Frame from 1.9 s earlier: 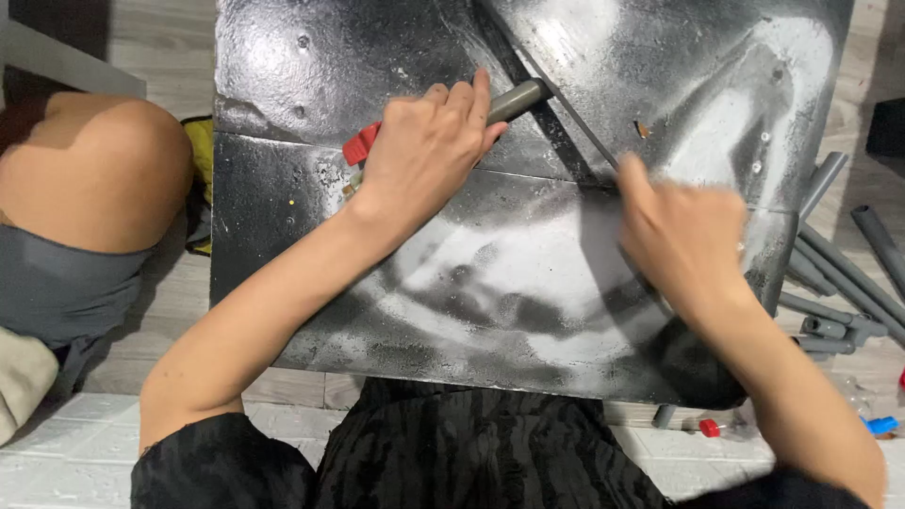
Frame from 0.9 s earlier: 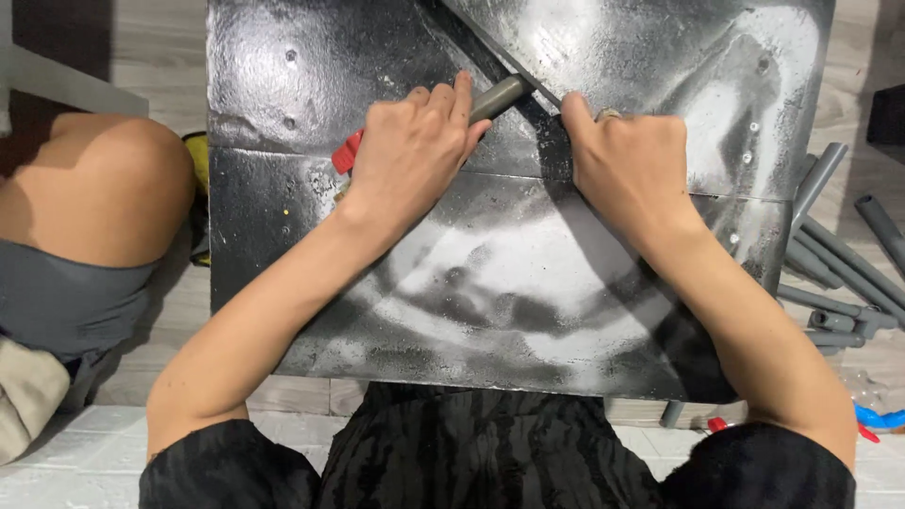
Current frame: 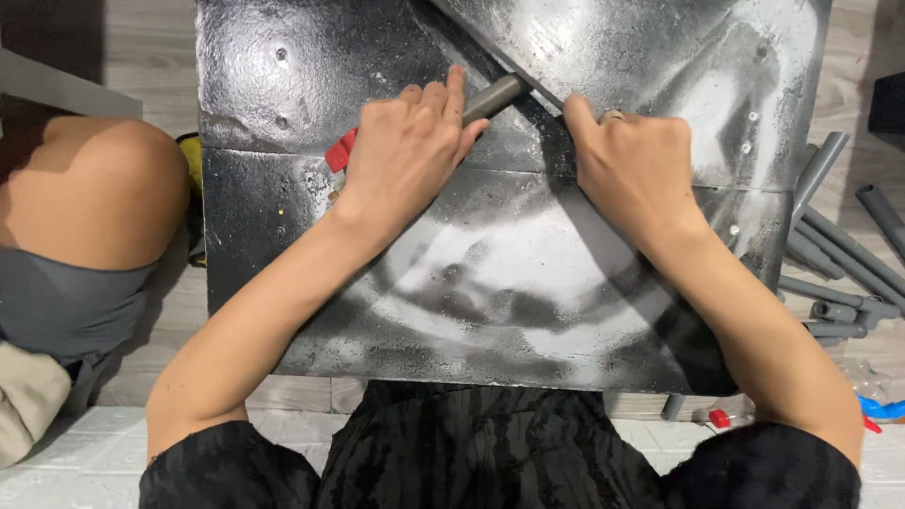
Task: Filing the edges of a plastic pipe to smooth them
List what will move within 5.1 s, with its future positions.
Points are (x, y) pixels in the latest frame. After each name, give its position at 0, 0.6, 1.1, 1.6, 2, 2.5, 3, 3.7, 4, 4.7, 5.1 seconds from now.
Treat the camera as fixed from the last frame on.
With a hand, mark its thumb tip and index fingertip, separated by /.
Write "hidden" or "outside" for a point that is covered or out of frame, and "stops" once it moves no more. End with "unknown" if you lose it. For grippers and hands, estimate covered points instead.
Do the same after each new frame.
long flat metal file with black handle: (520, 73) (577, 134) (577, 130) (538, 93) (563, 120) (537, 88) (567, 123) (550, 104) (516, 69) (561, 117) (519, 77)
right hand: (608, 130)/(594, 139) (676, 205)/(663, 224) (674, 207)/(661, 215) (624, 149)/(620, 162) (655, 203)/(638, 203) (626, 156)/(610, 157) (662, 209)/(649, 215) (637, 180)/(628, 180) (601, 136)/(589, 140) (649, 187)/(639, 199) (590, 145)/(582, 136)

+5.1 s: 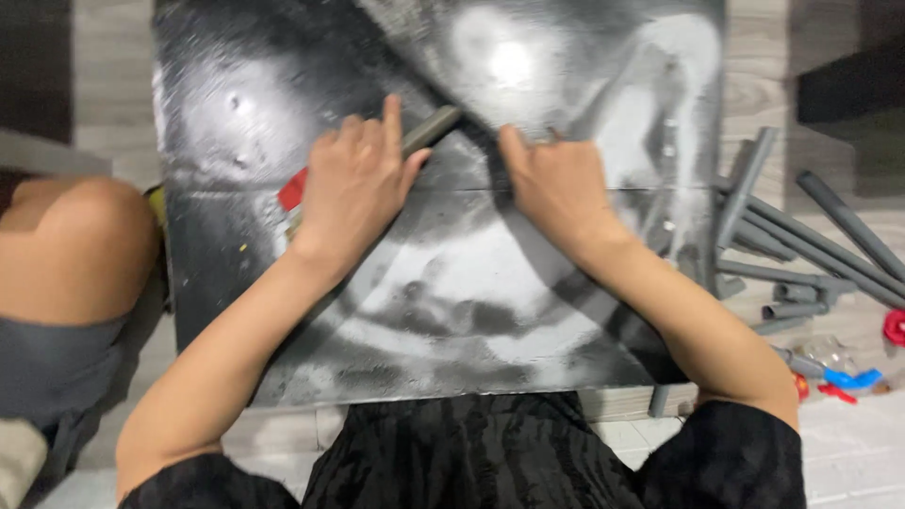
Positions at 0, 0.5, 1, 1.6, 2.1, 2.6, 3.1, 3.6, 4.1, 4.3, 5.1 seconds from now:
gray plastic pipe with red valve: (378, 165) (378, 172) (379, 169) (383, 170) (384, 170) (377, 167) (374, 163) (377, 163) (398, 174) (398, 175) (404, 186)
long flat metal file with black handle: (455, 107) (465, 114) (465, 113) (465, 112) (464, 113) (459, 110) (452, 97) (498, 67) (492, 87) stops
left hand: (425, 155)/(391, 99) (425, 157)/(400, 108) (405, 141)/(381, 150) (371, 116)/(376, 106) (368, 118)/(378, 93) (418, 163)/(411, 131) (410, 156)/(407, 131) (412, 159)/(407, 133) (425, 168)/(431, 154) (421, 166)/(433, 155) (431, 189)/(436, 155)
right hand: (528, 162)/(519, 154) (519, 164)/(513, 153) (521, 160)/(514, 151) (522, 160)/(514, 151) (522, 161)/(514, 151) (521, 163)/(513, 152) (509, 152)/(522, 156) (538, 127)/(543, 148) (509, 136)/(508, 132) (512, 134)/(510, 138) (533, 141)/(535, 151)

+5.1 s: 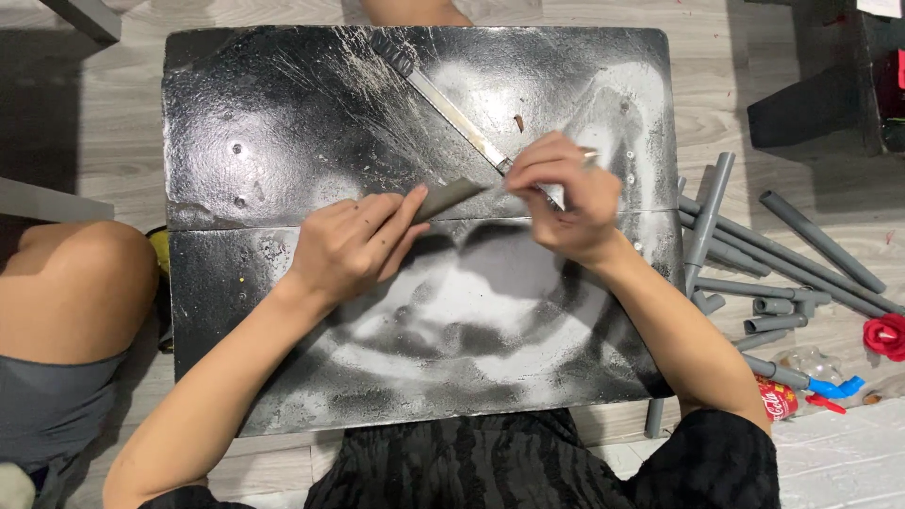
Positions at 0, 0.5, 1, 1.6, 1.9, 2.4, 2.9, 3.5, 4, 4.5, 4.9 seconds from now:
gray plastic pipe with red valve: (392, 219) (384, 204) (378, 205) (365, 200) (372, 200) (385, 215) stops
left hand: (416, 221)/(419, 191) (410, 202)/(402, 176) (406, 199)/(400, 171) (386, 186)/(390, 167) (388, 190)/(395, 174) (402, 203)/(414, 196) (405, 203)/(418, 196) (403, 203)/(418, 193) (401, 203)/(417, 193) (409, 206)/(420, 198) (401, 204)/(417, 195)
right hand: (504, 177)/(507, 185) (542, 130)/(538, 131) (557, 126)/(556, 128) (521, 160)/(540, 168) (498, 164)/(499, 156) (480, 185)/(486, 185) (486, 183)/(489, 187) (496, 177)/(487, 186) (490, 185)/(493, 188) (495, 184)/(494, 193) (500, 186)/(487, 188)

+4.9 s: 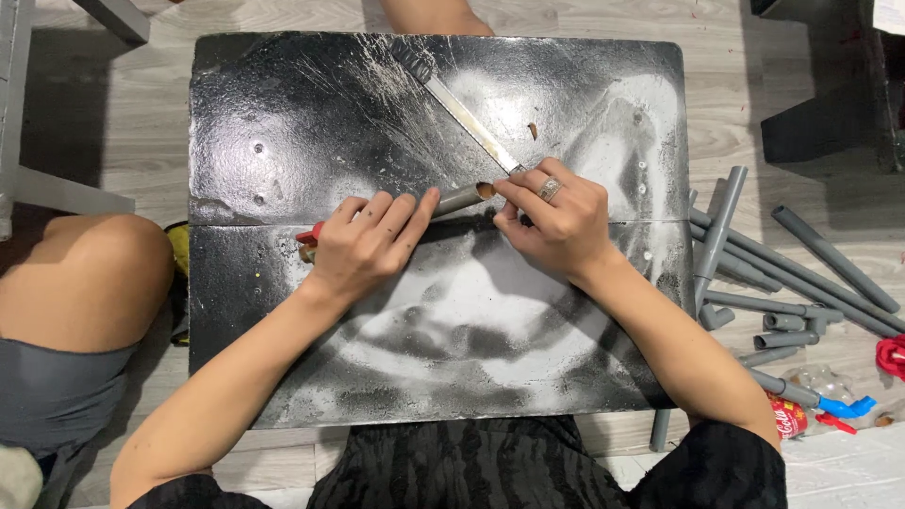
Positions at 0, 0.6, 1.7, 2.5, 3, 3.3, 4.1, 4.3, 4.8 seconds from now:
gray plastic pipe with red valve: (399, 218) (399, 216) (376, 200) (365, 193) (360, 191) (361, 189) (369, 193) stops
long flat metal file with black handle: (481, 137) (481, 137) (482, 124) (471, 170) (490, 197) (489, 191) (498, 191) (470, 157) (441, 132)
left hand: (417, 204)/(431, 196) (419, 203)/(432, 197) (404, 197)/(399, 168) (402, 188)/(388, 161) (399, 183)/(375, 157) (399, 185)/(372, 181) stops
right hand: (513, 190)/(500, 191) (498, 194)/(500, 193) (539, 194)/(548, 174) (533, 233)/(525, 197) (541, 262)/(548, 256) (560, 271)/(555, 254) (565, 271)/(564, 252) (528, 232)/(537, 219) (502, 187)/(504, 181)

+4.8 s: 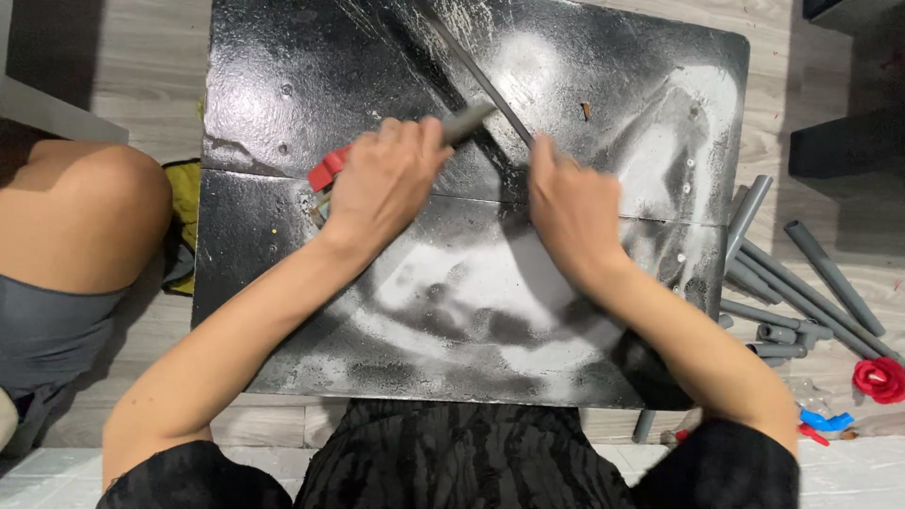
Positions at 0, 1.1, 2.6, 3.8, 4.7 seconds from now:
long flat metal file with black handle: (495, 96) (541, 170) (491, 86) (522, 130) (497, 92)
left hand: (445, 151)/(417, 138) (452, 149)/(414, 146) (442, 132)/(406, 138) (450, 142)/(414, 142) (450, 140)/(414, 140)
right hand: (549, 165)/(550, 159) (600, 256)/(600, 248) (553, 161)/(543, 154) (579, 208)/(573, 194) (552, 164)/(543, 158)

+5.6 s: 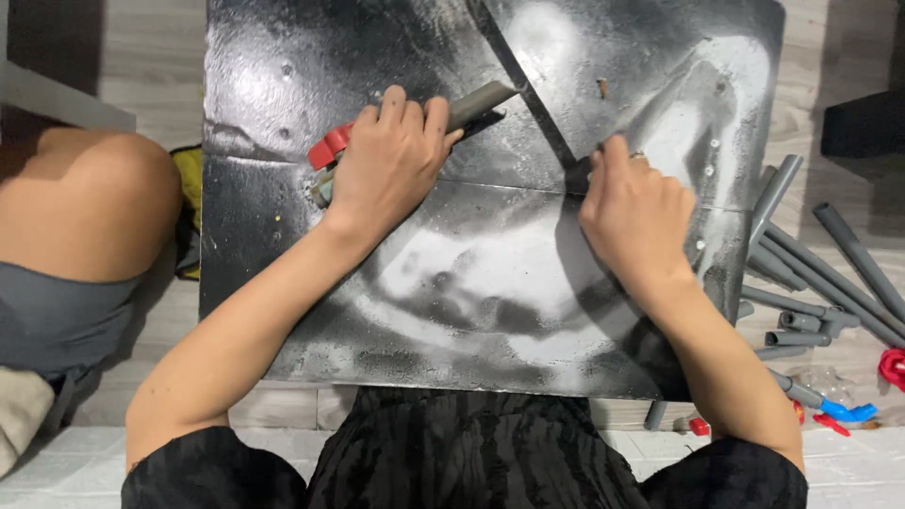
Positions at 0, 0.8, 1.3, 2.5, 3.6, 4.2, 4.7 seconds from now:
gray plastic pipe with red valve: (414, 136) (462, 159) (464, 163) (470, 172) stops
left hand: (464, 130)/(425, 129) (476, 150)/(480, 140) (484, 164)/(486, 149) (481, 166)/(499, 154) (489, 164)/(503, 159) (496, 168)/(506, 156) (496, 166)/(507, 158)
right hand: (600, 160)/(615, 168) (591, 155)/(587, 167) (580, 184)/(586, 192) (593, 158)/(598, 162) (570, 184)/(575, 184) (589, 186)/(583, 193) (588, 187)/(587, 199)

